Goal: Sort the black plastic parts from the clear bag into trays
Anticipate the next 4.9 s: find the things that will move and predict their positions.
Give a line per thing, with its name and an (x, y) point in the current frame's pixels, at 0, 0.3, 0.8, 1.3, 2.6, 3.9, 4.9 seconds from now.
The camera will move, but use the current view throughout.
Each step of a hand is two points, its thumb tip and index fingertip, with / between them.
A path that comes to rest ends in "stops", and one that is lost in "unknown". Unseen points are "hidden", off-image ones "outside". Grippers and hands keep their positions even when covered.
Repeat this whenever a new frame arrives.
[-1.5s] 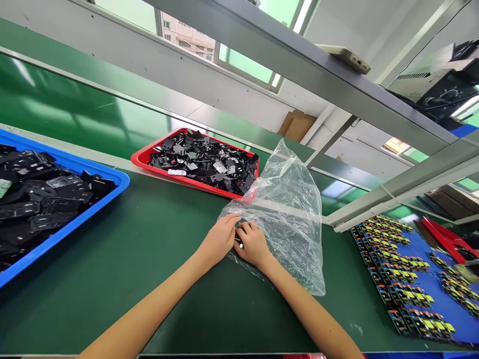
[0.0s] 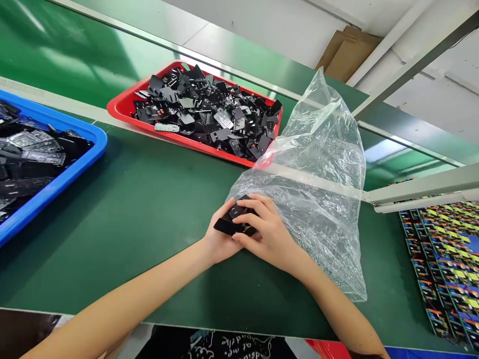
handful of black plastic parts: (235, 219) (236, 216) (233, 222) (233, 220) (236, 221) (244, 231) (236, 232)
left hand: (237, 199)/(249, 205) (237, 198)/(258, 199) (237, 197)/(259, 198) (234, 194)/(259, 191) (242, 196)/(261, 195) (247, 209)/(267, 213) unknown
right hand: (236, 232)/(234, 226) (238, 232)/(234, 236) (248, 232)/(241, 222) (258, 230)/(258, 237) (270, 205)/(267, 210) (275, 219)/(259, 215) (232, 244)/(228, 231)

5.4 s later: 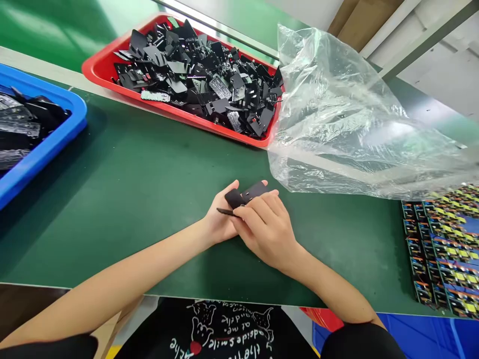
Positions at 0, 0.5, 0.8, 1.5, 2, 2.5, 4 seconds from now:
clear plastic bag: (348, 130) (348, 130) (327, 124) hidden hidden (324, 136) (311, 195)
handful of black plastic parts: (241, 200) (239, 206) (240, 205) (240, 202) (240, 202) (238, 196) (241, 213)
left hand: (242, 182)/(267, 184) (239, 180)/(264, 181) (238, 174)/(266, 176) (237, 170)/(264, 173) (235, 170)/(264, 174) (228, 166)/(258, 168) (233, 178)/(264, 182)
right hand: (235, 215)/(239, 224) (260, 200)/(257, 206) (304, 159)/(310, 147) unknown

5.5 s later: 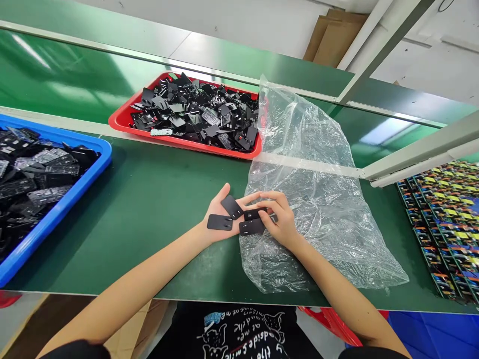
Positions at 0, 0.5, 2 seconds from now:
right hand: (263, 211)/(257, 206) (264, 205)/(262, 208) (250, 226)/(247, 215)

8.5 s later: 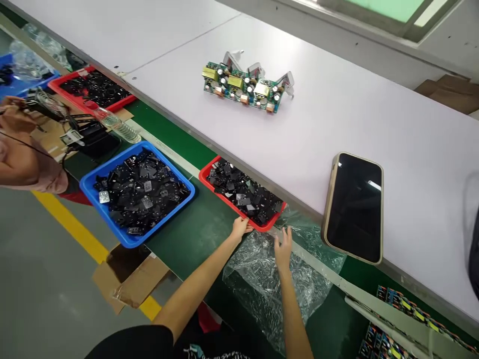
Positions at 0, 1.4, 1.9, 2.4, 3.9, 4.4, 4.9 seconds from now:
full blue tray of black parts: (138, 192) (138, 209) (97, 238) outside outside outside outside
red tray of black parts: (242, 192) (197, 174) stops
left hand: (251, 215)/(251, 216) (88, 231)/(101, 233) (27, 274)/(58, 279) unknown
right hand: (276, 235)/(281, 227) (135, 179)/(151, 184) unknown

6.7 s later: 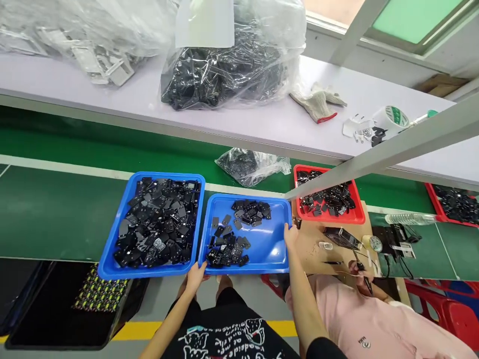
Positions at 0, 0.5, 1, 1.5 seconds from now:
blue tray with few black parts: (246, 233) (245, 241) (212, 251) (191, 253)
left hand: (207, 259)/(207, 263) (182, 273)/(180, 285) (132, 282)/(122, 299) (76, 273)/(76, 293)
right hand: (287, 222)/(289, 224) (291, 228)/(293, 232) (242, 227)/(249, 224) (204, 225)/(219, 220)

